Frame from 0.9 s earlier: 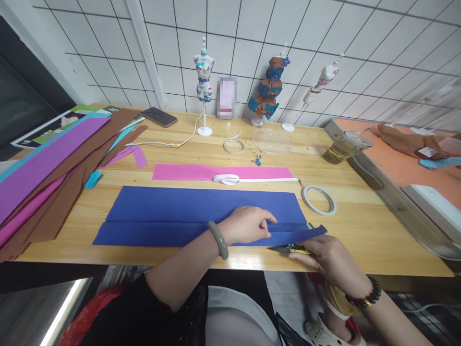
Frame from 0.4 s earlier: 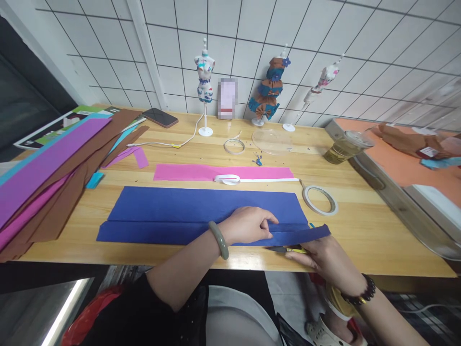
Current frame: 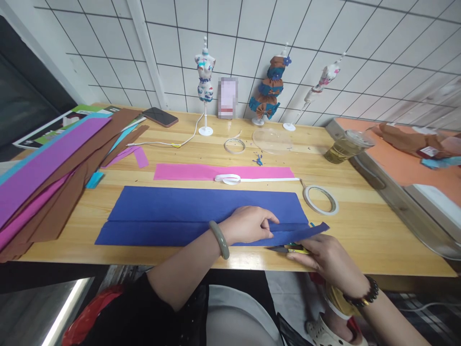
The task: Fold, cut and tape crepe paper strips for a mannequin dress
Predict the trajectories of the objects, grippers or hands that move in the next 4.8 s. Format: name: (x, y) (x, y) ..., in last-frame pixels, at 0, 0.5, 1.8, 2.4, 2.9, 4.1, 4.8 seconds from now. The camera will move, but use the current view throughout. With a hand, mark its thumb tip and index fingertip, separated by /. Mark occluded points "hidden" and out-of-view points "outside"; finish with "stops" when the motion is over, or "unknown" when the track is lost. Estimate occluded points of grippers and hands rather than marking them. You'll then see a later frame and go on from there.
yellow-handled cutting tool: (291, 249) (290, 248) (286, 248) (282, 249) (282, 249) (279, 249) (278, 250)
left hand: (273, 237)/(279, 225) (272, 236)/(280, 225) (259, 238)/(265, 225) stops
right hand: (290, 254)/(306, 259) (289, 254)/(300, 256) (285, 255)/(292, 254) (281, 256)/(285, 251) (281, 254)/(283, 248) (276, 255)/(283, 252) (276, 256)/(286, 256)

